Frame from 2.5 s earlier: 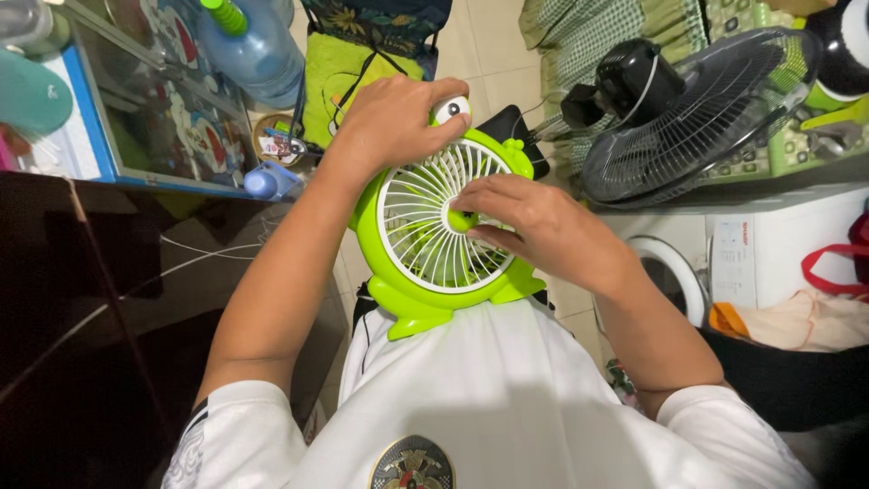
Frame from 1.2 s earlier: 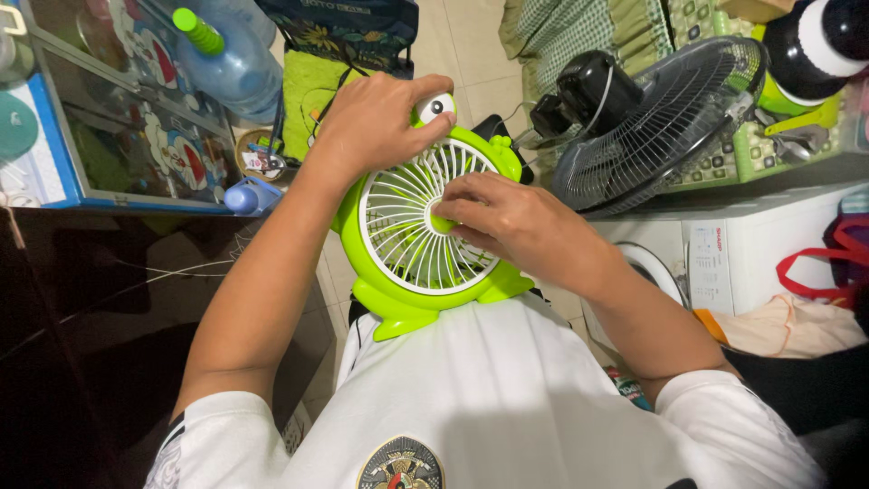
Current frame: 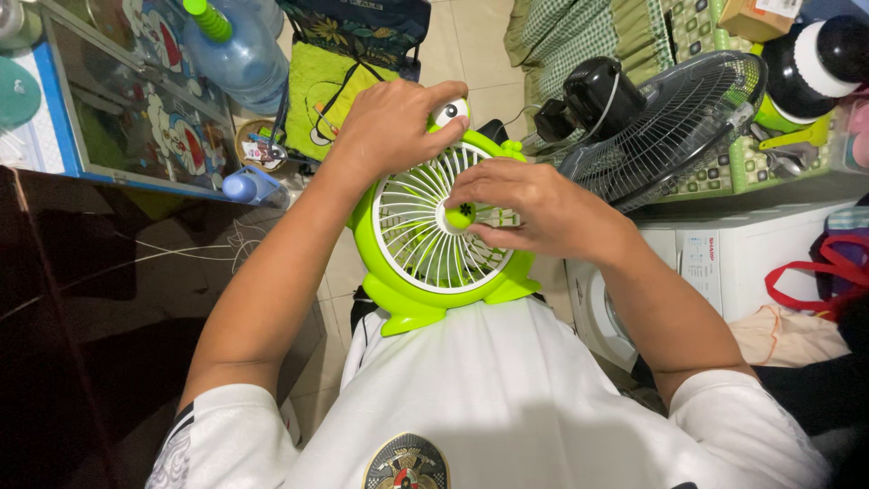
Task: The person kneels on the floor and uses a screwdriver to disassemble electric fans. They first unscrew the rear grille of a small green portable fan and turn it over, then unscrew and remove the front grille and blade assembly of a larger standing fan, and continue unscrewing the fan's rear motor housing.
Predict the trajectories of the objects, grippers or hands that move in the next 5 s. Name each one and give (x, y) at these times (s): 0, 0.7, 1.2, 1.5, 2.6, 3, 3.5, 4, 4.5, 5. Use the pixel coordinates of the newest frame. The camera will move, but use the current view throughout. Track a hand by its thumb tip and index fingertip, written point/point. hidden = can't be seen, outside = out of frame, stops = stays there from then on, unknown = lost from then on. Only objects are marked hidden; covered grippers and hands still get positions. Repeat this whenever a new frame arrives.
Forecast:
green frog-shaped portable fan: (443, 215) (449, 213) (447, 209) (451, 206) (453, 209) (452, 209) (452, 213) (460, 219) (464, 221) (468, 217)
left hand: (462, 123)/(460, 93) (473, 122)/(474, 94) (470, 119)/(469, 92) (474, 115)/(471, 86) (482, 116)/(480, 83) (478, 118)/(476, 86) (479, 123)/(479, 91) (487, 129)/(486, 99) (491, 129)/(490, 98) (498, 122)/(497, 91)
right hand: (474, 230)/(454, 198) (472, 234)/(459, 208) (454, 234)/(480, 206) (456, 244)/(480, 193) (458, 237)/(493, 202) (455, 238)/(477, 197) (480, 236)/(475, 203) (453, 237)/(489, 209) (470, 247)/(478, 215) (466, 249)/(497, 196)

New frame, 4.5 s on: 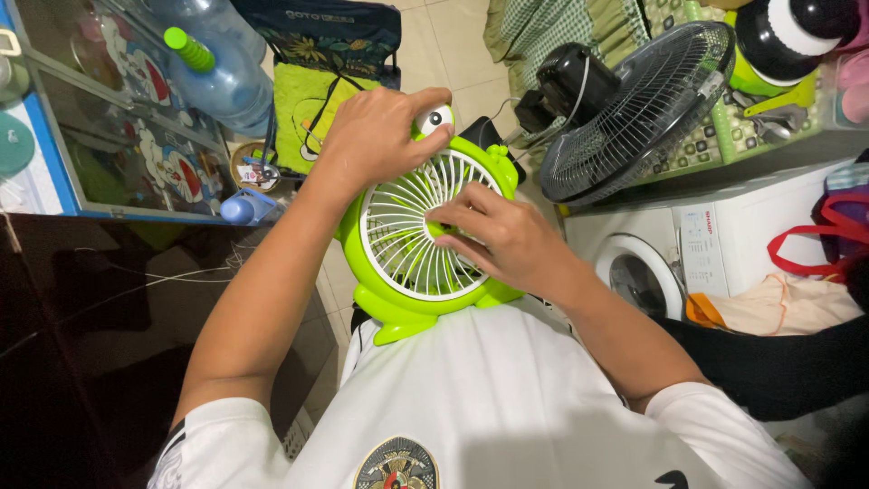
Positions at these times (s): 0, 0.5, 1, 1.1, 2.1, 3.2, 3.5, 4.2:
green frog-shaped portable fan: (429, 220) (433, 215) (429, 209) (431, 208) (431, 210) (426, 205) stops
left hand: (447, 128)/(444, 99) (452, 121)/(450, 92) (436, 94)/(440, 89) (439, 90)/(442, 88) (444, 98)/(444, 92) (432, 92)/(432, 83) (433, 84)/(434, 82) (435, 82)/(435, 81)
right hand: (433, 244)/(437, 212) (432, 246)/(456, 192) (484, 221)/(492, 202) (471, 229)/(464, 200) (425, 233)/(452, 202) (511, 203)/(524, 220) (532, 187)/(539, 206) (528, 181)/(535, 200)

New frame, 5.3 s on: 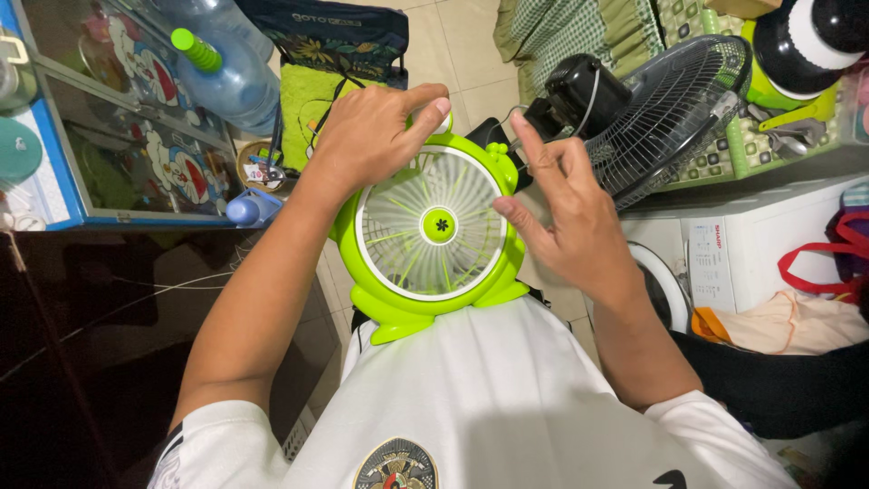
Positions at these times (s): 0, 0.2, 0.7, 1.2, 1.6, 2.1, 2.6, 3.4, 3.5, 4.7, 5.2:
green frog-shaped portable fan: (429, 221) (429, 220) (433, 223) (430, 226) (429, 225) (429, 222) (431, 225) (432, 217) (439, 210) (417, 146) outside
left hand: (441, 107)/(441, 98) (445, 110)/(441, 96) (465, 141)/(446, 99) (460, 140)/(443, 97) (457, 132)/(442, 95) (435, 98)/(440, 100) (440, 102)/(445, 101) (449, 112)/(443, 79) (471, 117)/(452, 65) (422, 169)/(387, 125) (196, 5)/outside
right hand: (494, 206)/(520, 119) (481, 219)/(503, 129) (441, 248)/(449, 213) (452, 251)/(441, 215) (467, 245)/(468, 198) (555, 199)/(555, 209) (551, 201)/(548, 212) (527, 167)/(519, 141) (505, 127)/(498, 91) (471, 96)/(435, 106) (346, 161)/(379, 111)

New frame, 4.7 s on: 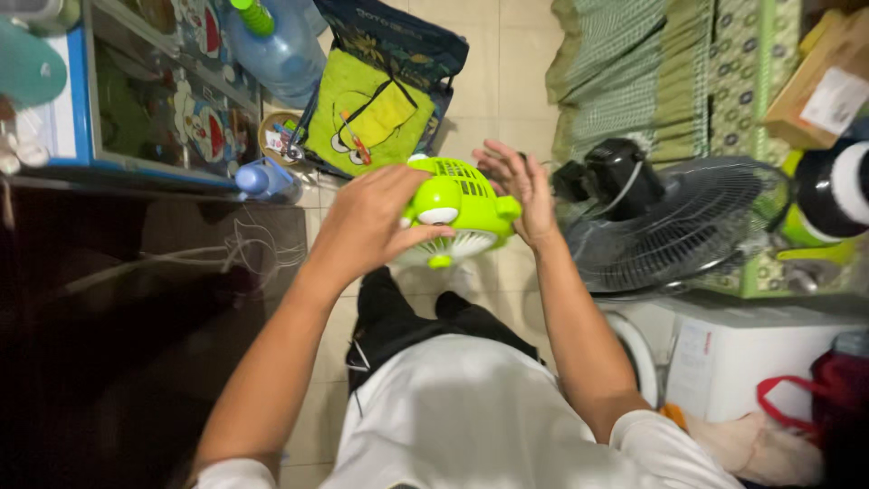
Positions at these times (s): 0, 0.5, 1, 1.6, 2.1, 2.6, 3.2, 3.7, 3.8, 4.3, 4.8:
green frog-shaped portable fan: (451, 211) (295, 46) outside (311, 61) (321, 133) (320, 146) (323, 152) (338, 170) (344, 187) (347, 257) (409, 325)
orange-handled screwdriver: (357, 141) (357, 141) (357, 141) (357, 141) (357, 141) (351, 141) (390, 177) (425, 208) (437, 199) (468, 333) outside
left hand: (450, 235)/(426, 182) (264, 23)/outside outside (291, 37)/(252, 16) (312, 120)/(288, 115) (324, 142)/(308, 136) (323, 145)/(294, 135) (325, 160)/(310, 134) (320, 166)/(316, 135) (228, 214)/(267, 155) (356, 375)/(403, 314)
right hand: (521, 153)/(481, 150) (378, 172)/(425, 134) (349, 175)/(352, 193) (421, 193)/(418, 209) (392, 102)/(401, 93) (354, 167)/(354, 148) (402, 202)/(399, 191) (420, 220)/(419, 224) (426, 209)/(423, 208) (368, 248)/(361, 251) (512, 455)/(501, 457)

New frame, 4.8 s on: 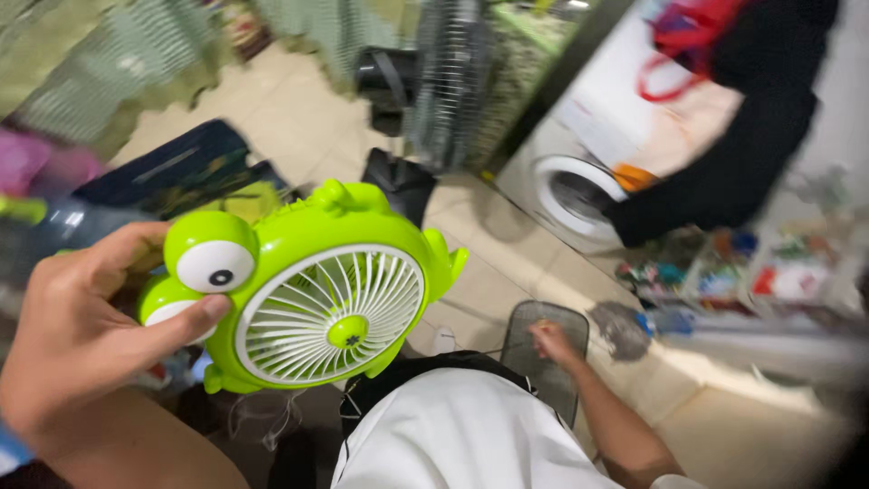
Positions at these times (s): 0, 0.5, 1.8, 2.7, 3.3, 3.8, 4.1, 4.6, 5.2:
green frog-shaped portable fan: (312, 292) (559, 187) (677, 79) (644, 77) stops
orange-handled screwdriver: (535, 340) outside (846, 9) (807, 51) (570, 1) outside outside outside (428, 27)
black standing fan: (441, 84) (441, 84) (441, 84) (441, 84) (432, 86) (428, 99) (429, 99) (429, 100) (357, 127)
left hand: (220, 303)/(204, 239) (583, 174)/(580, 122) (723, 48)/(754, 29) (653, 87)/(652, 44) (454, 137)/(413, 123) (466, 132)/(411, 122) (471, 129)/(422, 113) (451, 137)/(402, 122) (311, 152)/(277, 153)
right hand: (522, 317)/(520, 327) outside/(828, 299) (798, 24)/(791, 30) (769, 65)/(772, 68) (537, 44)/(550, 39) (457, 0)/outside (451, 3)/outside (457, 12)/outside (415, 69)/(433, 46)

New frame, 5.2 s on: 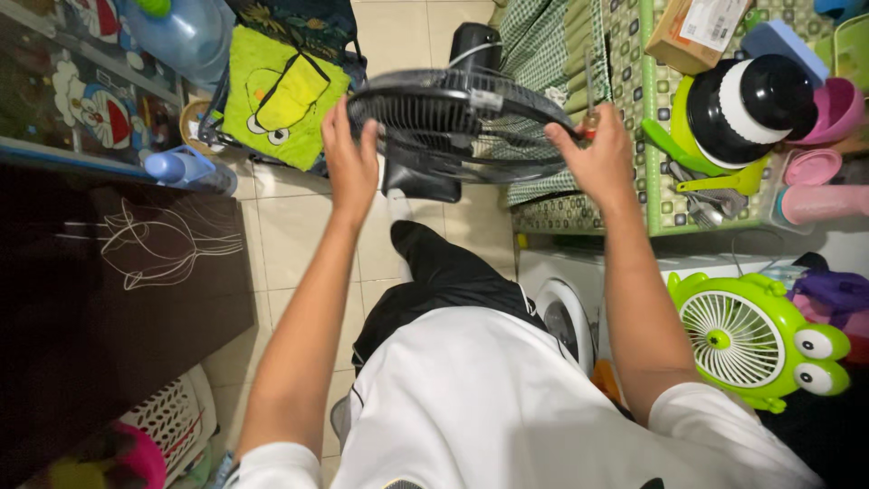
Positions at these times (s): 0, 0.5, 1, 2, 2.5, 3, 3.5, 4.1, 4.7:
orange-handled screwdriver: (589, 111) (522, 96) (524, 82) (495, 101) (485, 84) (493, 76) (495, 73) (506, 71) (510, 77)
black standing fan: (462, 122) (422, 82) (437, 90) (430, 107) (434, 109) (436, 106) (433, 104) (438, 106) (440, 103)
left hand: (372, 118)/(342, 90) (343, 42)/(310, 15) (425, 60)/(420, 36) (430, 66)/(434, 54) (424, 68)/(428, 53) (436, 65)/(439, 49) (436, 66)/(440, 51) (442, 68)/(446, 52) (447, 65)/(450, 49)
right hand: (547, 131)/(587, 126) (487, 113)/(529, 120) (509, 99)/(540, 103) (523, 85)/(504, 100) (502, 108)/(501, 86) (507, 108)/(500, 87) (523, 100)/(505, 72) (534, 90)/(515, 68) (523, 98)/(526, 60)

